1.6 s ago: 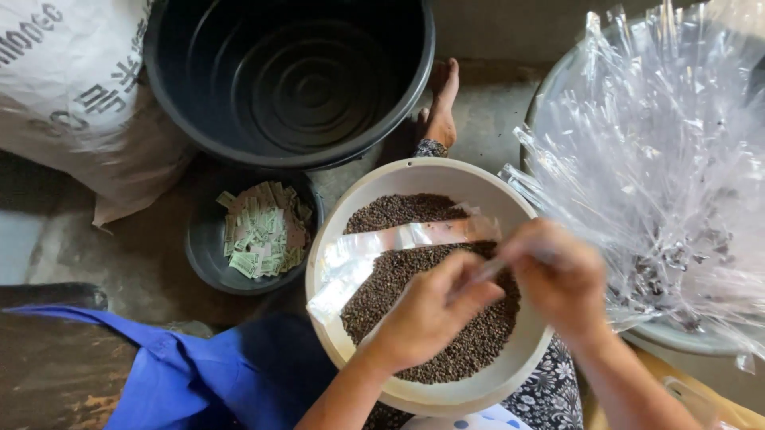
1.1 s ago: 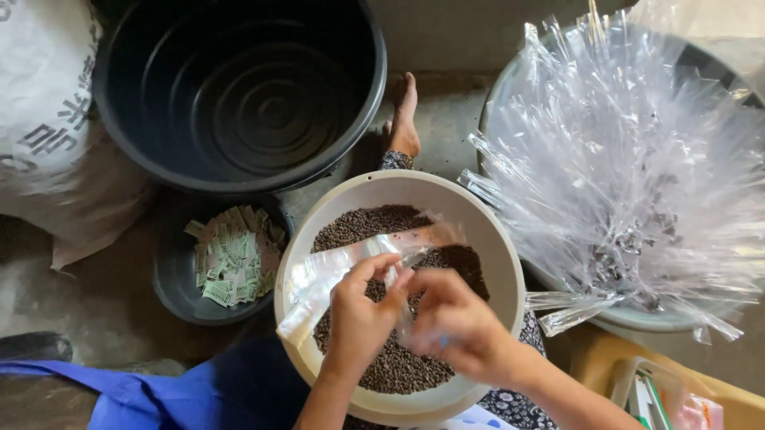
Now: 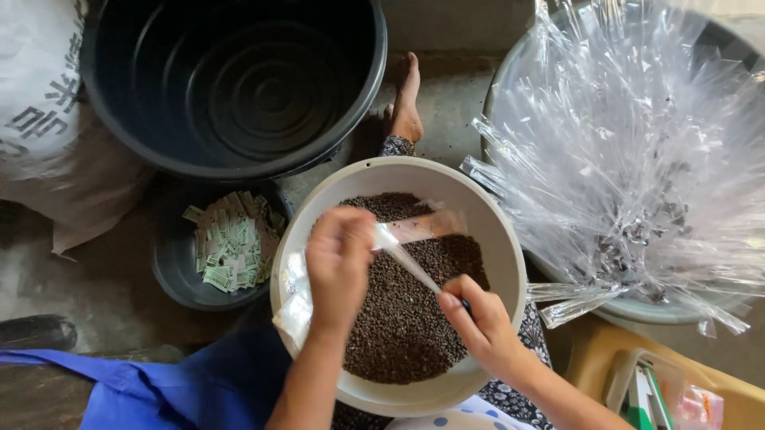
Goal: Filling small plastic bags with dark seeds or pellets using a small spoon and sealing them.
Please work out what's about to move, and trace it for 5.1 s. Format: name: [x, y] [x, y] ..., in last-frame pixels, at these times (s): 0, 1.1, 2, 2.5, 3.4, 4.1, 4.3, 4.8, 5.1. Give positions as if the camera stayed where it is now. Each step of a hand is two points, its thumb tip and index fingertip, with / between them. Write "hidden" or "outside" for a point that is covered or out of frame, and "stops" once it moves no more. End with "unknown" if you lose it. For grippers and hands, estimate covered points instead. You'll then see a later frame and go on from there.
small blue spoon: [464, 305] [426, 255] [445, 297] [460, 331] [485, 257] [479, 345] [476, 355] [472, 287] [480, 297]
narrow clear plastic bag: hidden [371, 356] [388, 272] [402, 293] [438, 269] [419, 294] [425, 312] [441, 290] [437, 287]
left hand: [363, 219]/[376, 224] [426, 377]/[366, 362] [436, 276]/[394, 253] [380, 257]/[391, 246] [421, 291]/[435, 278] [399, 259]/[409, 252] [431, 293]/[429, 271] [429, 299]/[448, 275] [441, 308]/[444, 285]
right hand: [445, 300]/[443, 308] [425, 270]/[425, 273] [420, 314]/[409, 308] [433, 337]/[428, 331] [457, 257]/[471, 213] [458, 342]/[431, 332] [438, 354]/[430, 355] [446, 284]/[456, 275] [449, 302]/[442, 296]

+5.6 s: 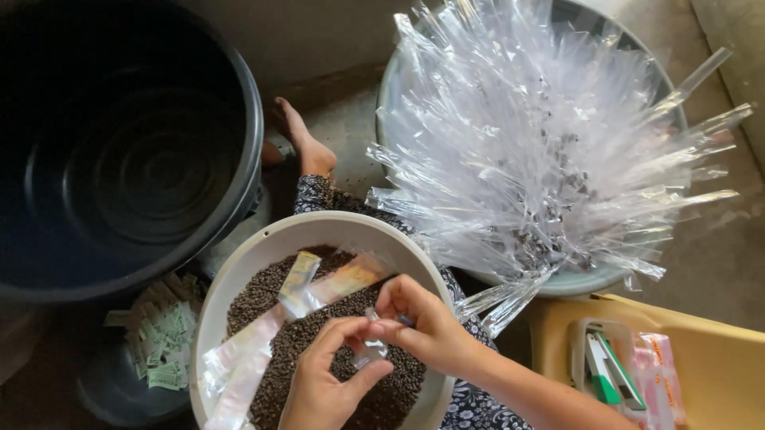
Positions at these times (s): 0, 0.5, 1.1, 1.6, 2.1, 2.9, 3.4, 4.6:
small blue spoon: [405, 319] hidden hidden hidden hidden [509, 260] [379, 306] [397, 345]
narrow clear plastic bag: [373, 339] [393, 242] hidden hidden hidden hidden hidden hidden
narrow clear plastic bag: hidden hidden hidden hidden hidden hidden [310, 381] [328, 361]
left hand: [389, 370]/[372, 328] [252, 305]/[246, 290] [313, 300]/[304, 291] [311, 306]/[303, 294] [324, 302]/[320, 288] [360, 279]/[361, 273] [332, 384]/[332, 368] [360, 368]/[329, 353]
right hand: [376, 329]/[380, 313] [467, 268]/[468, 270] [458, 198]/[469, 175] [482, 201]/[479, 164] [518, 263]/[517, 257] [511, 258]/[498, 254] [369, 344]/[347, 334] [366, 353]/[345, 321]

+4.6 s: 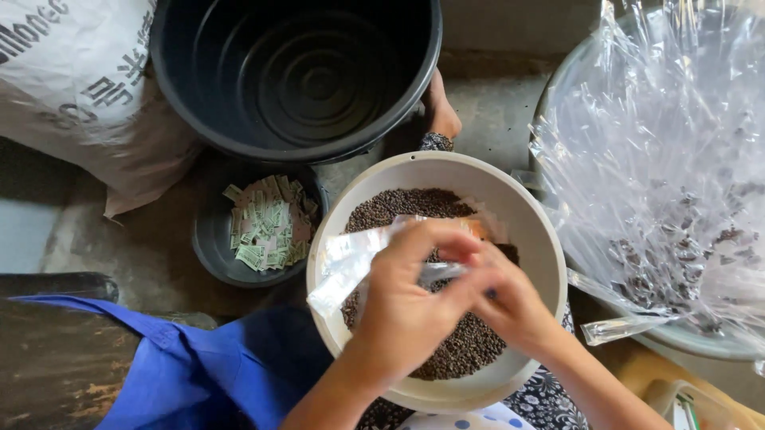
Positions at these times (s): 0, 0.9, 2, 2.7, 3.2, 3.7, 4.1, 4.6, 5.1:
small blue spoon: [490, 294] [481, 257] [676, 260] [475, 249] [550, 254] [478, 250] [480, 254] [471, 235] [490, 247]
narrow clear plastic bag: hidden hidden hidden hidden hidden [454, 238] [419, 249] [461, 315] [425, 317]
left hand: [495, 277]/[480, 250] [448, 252]/[449, 239] [482, 237]/[486, 234] [457, 228]/[453, 233] [424, 225]/[423, 219] [443, 240]/[466, 232] [450, 251]/[449, 228] [488, 345]/[446, 319] [468, 321]/[444, 307]
right hand: [457, 290]/[448, 255] [458, 266]/[454, 267] [658, 258]/[667, 244] [462, 246]/[450, 233] [556, 246]/[543, 244] [456, 256]/[447, 252] [454, 261]/[448, 253] [461, 265]/[447, 254] [496, 220]/[485, 246]

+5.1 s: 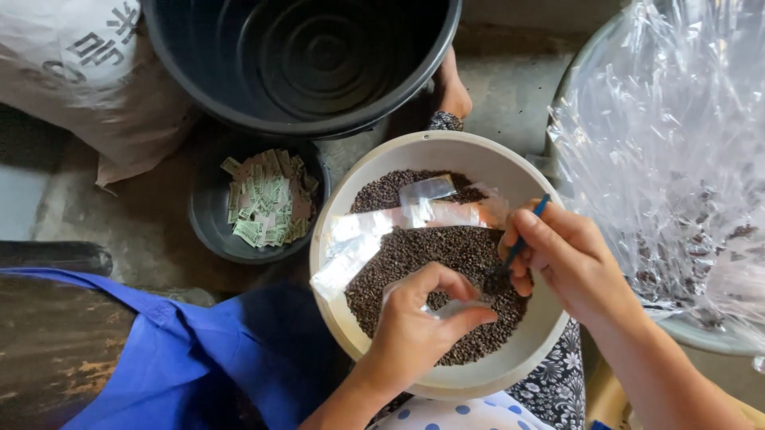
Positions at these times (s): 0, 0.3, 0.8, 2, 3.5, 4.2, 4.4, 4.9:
small blue spoon: [518, 244] [554, 233] [622, 215] [494, 273] hidden [522, 245] [578, 227] [598, 216]
narrow clear plastic bag: [448, 311] [474, 256] [505, 242] [458, 259] hidden hidden hidden hidden
narrow clear plastic bag: hidden hidden hidden hidden hidden [473, 309] [488, 295] [503, 252]
left hand: [493, 318]/[469, 302] [515, 259]/[488, 221] [483, 263]/[486, 274] [462, 262]/[468, 240] [512, 244]/[519, 228] [497, 321]/[477, 298] [505, 278]/[487, 244] [493, 274]/[495, 286]
right hand: [527, 216]/[512, 243] [534, 239]/[518, 226] [593, 207]/[586, 215] [463, 283]/[464, 276] [475, 251]/[461, 246] [517, 228]/[506, 252] [580, 221]/[558, 222] [565, 219]/[560, 215]

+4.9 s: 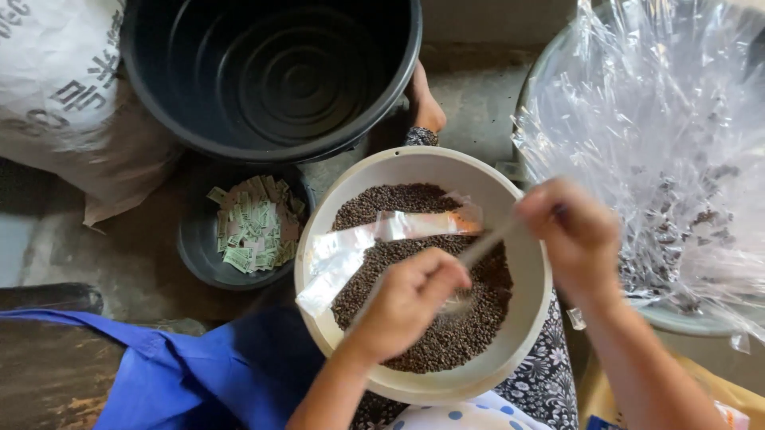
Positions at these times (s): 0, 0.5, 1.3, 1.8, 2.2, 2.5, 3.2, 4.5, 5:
small blue spoon: [558, 210] [494, 234] [482, 278] [557, 278] [542, 275] [529, 272] [490, 263] [479, 240] [490, 268]
narrow clear plastic bag: [472, 253] [465, 257] [447, 296] [475, 214] hidden hidden hidden hidden hidden
narrow clear plastic bag: hidden hidden hidden hidden hidden [378, 256] [454, 309] [446, 263] [447, 268]
left hand: [461, 275]/[466, 287] [467, 281]/[470, 269] [440, 277]/[446, 275] [423, 162]/[434, 164] [477, 228]/[483, 233] [485, 254]/[492, 243] [479, 319]/[457, 295] [433, 263]/[440, 248] [469, 300]/[462, 267]
right hand: [530, 216]/[523, 213] [478, 240]/[467, 227] [464, 284]/[460, 303] [530, 273]/[524, 268] [657, 241]/[653, 234] [456, 262]/[447, 262] [491, 247]/[483, 263] [451, 241]/[464, 236] [463, 268]/[463, 247]

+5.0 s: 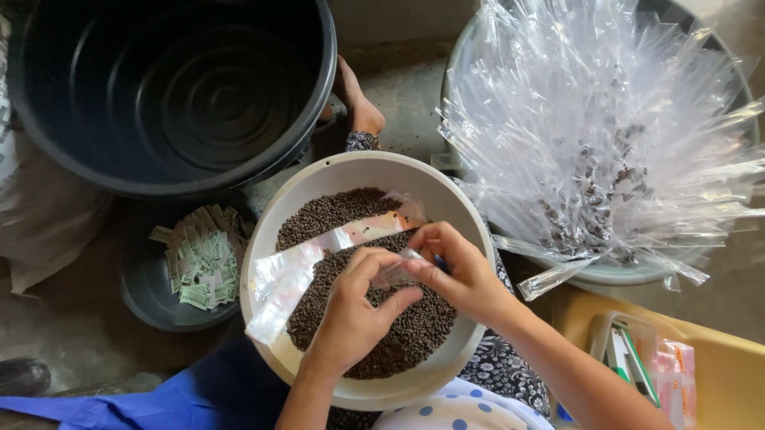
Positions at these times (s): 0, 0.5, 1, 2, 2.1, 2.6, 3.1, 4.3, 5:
small blue spoon: [439, 262] [541, 231] [612, 209] hidden hidden [434, 241] [396, 260] hidden [439, 287]
narrow clear plastic bag: [397, 270] [498, 179] hidden hidden hidden hidden hidden hidden hidden
narrow clear plastic bag: hidden hidden hidden hidden hidden [326, 263] [319, 333] [397, 283] [403, 295]
left hand: [422, 298]/[411, 266] [356, 214]/[345, 194] [435, 249]/[436, 239] [423, 207]/[428, 200] [425, 222]/[423, 217] [406, 218]/[411, 215] [363, 339]/[301, 339] [359, 261]/[367, 253] [404, 301]/[400, 274]
right hand: [412, 267]/[410, 245] [561, 219]/[557, 210] [591, 205]/[595, 208] [613, 189]/[642, 176] [598, 192]/[637, 176] [445, 222]/[428, 199] [390, 257]/[394, 273] [442, 317]/[445, 326] [418, 299]/[419, 294]

